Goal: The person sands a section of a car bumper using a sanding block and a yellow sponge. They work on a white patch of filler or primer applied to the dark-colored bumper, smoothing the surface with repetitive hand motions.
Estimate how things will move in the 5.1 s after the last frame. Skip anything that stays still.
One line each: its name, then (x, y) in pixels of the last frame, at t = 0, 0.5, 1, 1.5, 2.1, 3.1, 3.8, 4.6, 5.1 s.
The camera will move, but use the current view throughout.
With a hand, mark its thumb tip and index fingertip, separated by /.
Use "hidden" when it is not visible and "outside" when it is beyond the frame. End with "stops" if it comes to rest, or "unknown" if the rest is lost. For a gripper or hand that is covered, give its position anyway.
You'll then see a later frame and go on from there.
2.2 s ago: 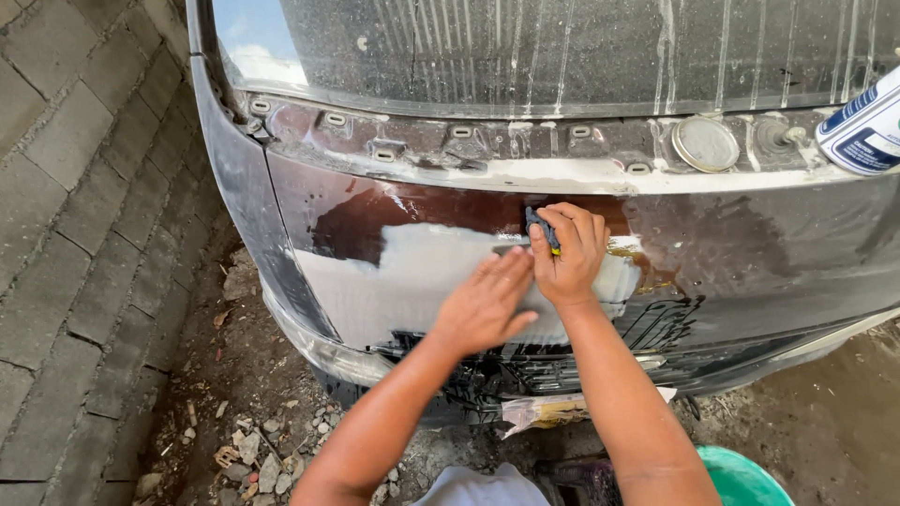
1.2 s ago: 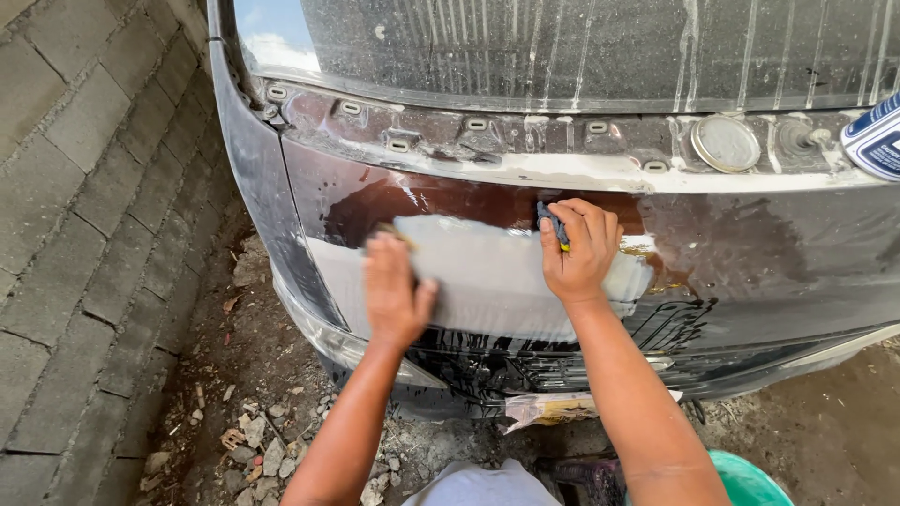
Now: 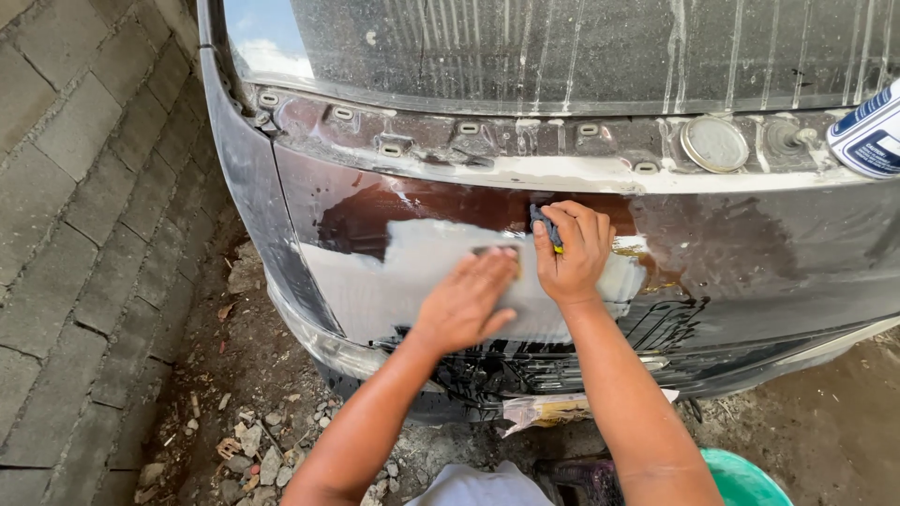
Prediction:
gray sanding block: (496, 263) (475, 232) (440, 219) (401, 218) (416, 237) (467, 235) (402, 270) (455, 244) (459, 233)
yellow and gray sponge: (547, 228) (548, 230) (549, 230) (550, 226) (552, 229) (533, 223) (435, 238) (441, 239) (407, 229)
left hand: (518, 323)/(513, 265) (501, 282)/(480, 224) (472, 263)/(441, 211) (445, 250)/(400, 210) (470, 271)/(422, 231) (500, 285)/(470, 231) (440, 290)/(426, 264) (447, 253)/(439, 229) (406, 244)/(397, 225)
right hand: (536, 222)/(546, 210) (537, 225)/(546, 213) (538, 224)/(547, 213) (537, 221)/(548, 210) (539, 223)/(550, 211) (526, 212)/(543, 195) (424, 246)/(438, 211) (468, 266)/(460, 240) (481, 265)/(459, 238)

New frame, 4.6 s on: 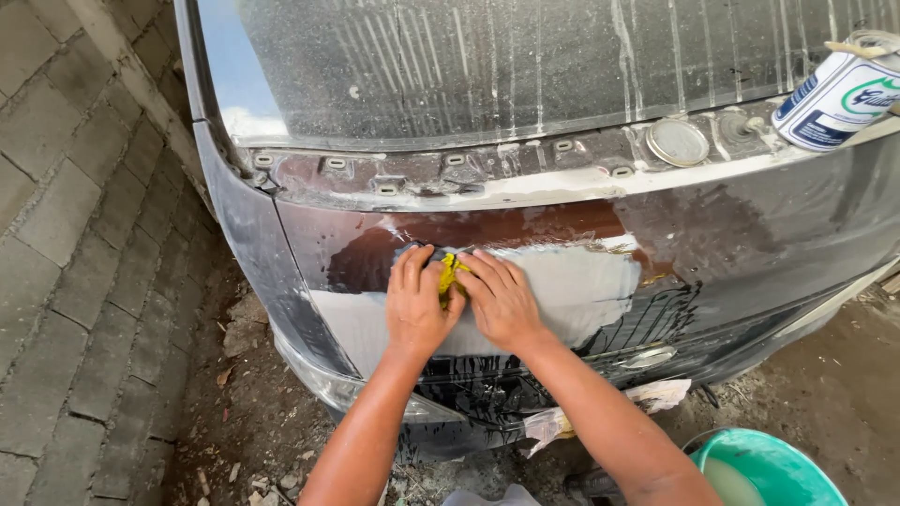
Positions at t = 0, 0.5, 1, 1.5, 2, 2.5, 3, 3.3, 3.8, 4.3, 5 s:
gray sanding block: (457, 274) (459, 263) (538, 266) (551, 275) (541, 277) (594, 265) (609, 248) (493, 286) (554, 271) (599, 257) (512, 281)
yellow and gray sponge: (443, 271) (410, 267) (430, 260) (446, 251) (441, 250) stops
left hand: (451, 284)/(440, 263) (411, 281)/(400, 265) (439, 263)/(429, 246) (459, 260)/(454, 241) (458, 261)/(452, 239) (458, 262)/(451, 242) stops
right hand: (472, 293)/(461, 270) (483, 290)/(460, 268) (541, 302)/(559, 262) (505, 318)/(526, 272) (504, 317)/(520, 276) (547, 288)/(573, 256) (545, 278)/(579, 244) (470, 323)/(481, 278) (512, 305)/(530, 275) (555, 288)/(580, 250) (476, 327)/(501, 273)

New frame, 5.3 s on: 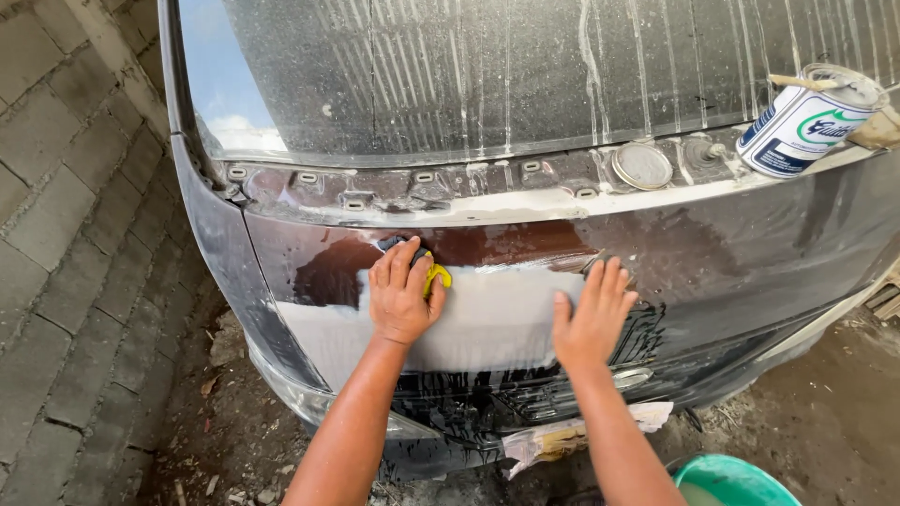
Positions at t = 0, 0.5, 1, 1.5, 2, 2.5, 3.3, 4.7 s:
gray sanding block: (602, 275) (586, 272) (559, 267) (520, 273) (507, 305) (500, 308) (606, 278) (613, 283)
right hand: (556, 292)/(593, 263) (536, 288)/(579, 254) (515, 290)/(553, 253) (470, 298)/(505, 258) (464, 339)/(494, 300) (480, 343)/(495, 301) (559, 291)/(600, 264) (567, 301)/(604, 273)

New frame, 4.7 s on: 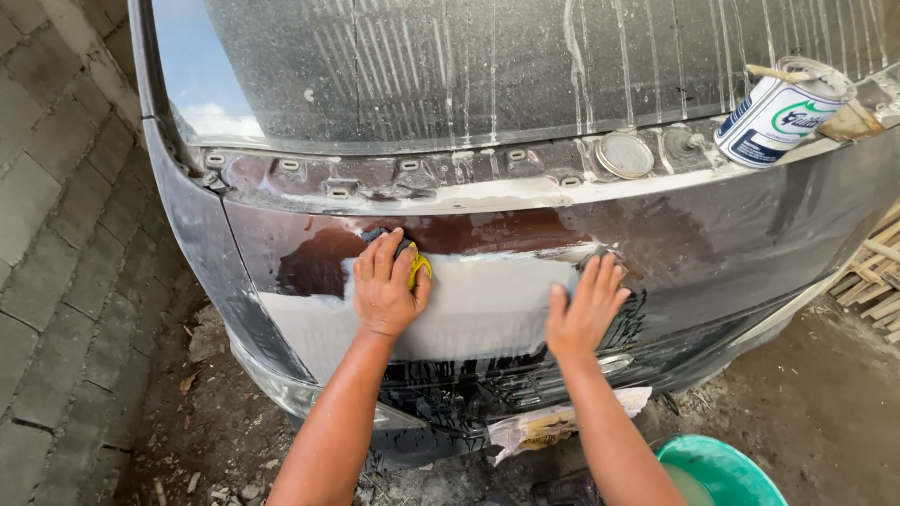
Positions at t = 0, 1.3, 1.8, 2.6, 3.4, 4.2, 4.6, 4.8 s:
gray sanding block: (600, 268) (504, 283) (526, 264) (456, 269) (588, 263) (550, 292) (534, 302) (592, 294)
yellow and gray sponge: (402, 254) (400, 254) (398, 255) (400, 252) (397, 253) (397, 254) (421, 255) (418, 254)
right hand: (556, 287)/(591, 259) (472, 318)/(484, 286) (490, 291)/(506, 258) (424, 318)/(440, 263) (546, 281)/(584, 253) (514, 317)/(533, 281) (498, 326)/(513, 298) (543, 308)/(584, 281)

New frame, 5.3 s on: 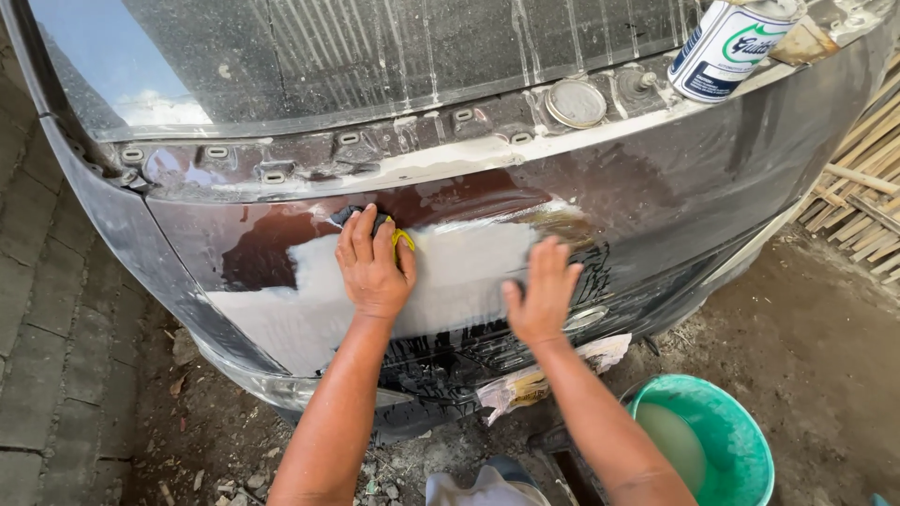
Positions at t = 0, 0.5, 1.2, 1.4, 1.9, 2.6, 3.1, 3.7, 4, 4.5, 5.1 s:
gray sanding block: (550, 254) (528, 258) (468, 277) (580, 246) (572, 245) (441, 286) (460, 277) (559, 245) (453, 277) (456, 273) (558, 214)
yellow and gray sponge: (382, 231) (385, 232) (385, 234) (384, 231) (385, 232) (386, 236) (384, 235) (383, 234) (382, 232) (384, 235) (363, 236)
left hand: (400, 240)/(391, 223) (401, 240)/(392, 224) (402, 243)/(393, 226) (402, 242)/(393, 225) (403, 243)/(394, 224) (403, 246)/(394, 227) (404, 247)/(394, 227) (403, 245)/(395, 229) (403, 246)/(394, 228) (403, 244)/(392, 227) (384, 248)/(373, 230)
right hand: (509, 283)/(539, 243) (484, 288)/(508, 254) (445, 317)/(452, 275) (531, 266)/(567, 232) (530, 266)/(571, 234) (429, 326)/(439, 280) (446, 314)/(454, 271) (507, 280)/(531, 237) (439, 322)/(443, 276) (435, 314)/(441, 273) (517, 241)/(539, 203)

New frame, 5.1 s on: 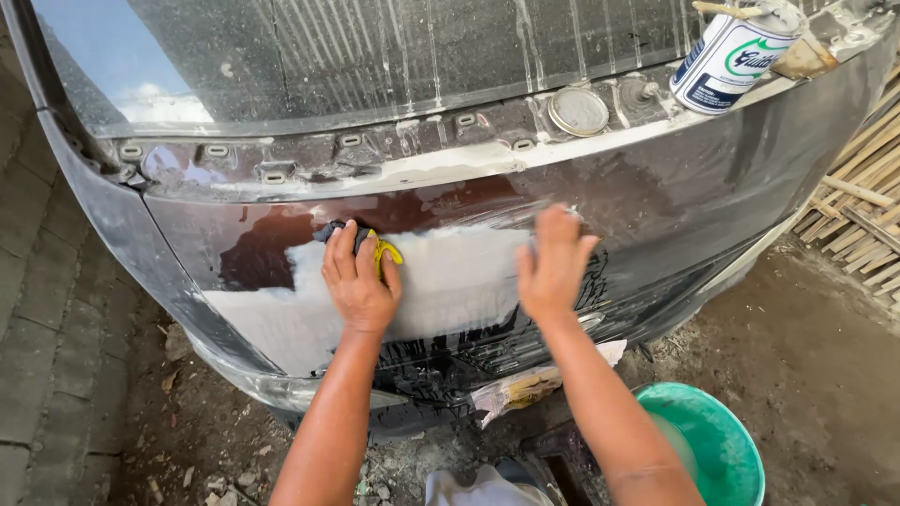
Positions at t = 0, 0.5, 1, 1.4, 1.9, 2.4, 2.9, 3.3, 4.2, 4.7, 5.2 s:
gray sanding block: (558, 224) (555, 232) (547, 227) (433, 258) (587, 238) (588, 242) (424, 248) (425, 263) (538, 256) (530, 266) (538, 270)
yellow and gray sponge: (363, 243) (357, 246) (354, 249) (354, 251) (410, 244) (527, 244) (334, 255) stops
left hand: (384, 255)/(373, 237) (377, 253)/(361, 236) (373, 255)/(358, 238) (374, 257)/(360, 240) (455, 254)/(425, 226) (526, 280)/(547, 251) (360, 267)/(345, 241) (365, 267)/(350, 242) stops
right hand: (518, 250)/(540, 212) (515, 260)/(542, 220) (503, 256)/(529, 216) (417, 304)/(420, 257) (550, 264)/(577, 230) (562, 266)/(581, 234) (404, 300)/(415, 245) (397, 312)/(412, 261) (496, 291)/(530, 249) (490, 305)/(521, 258) (505, 306)/(524, 267)

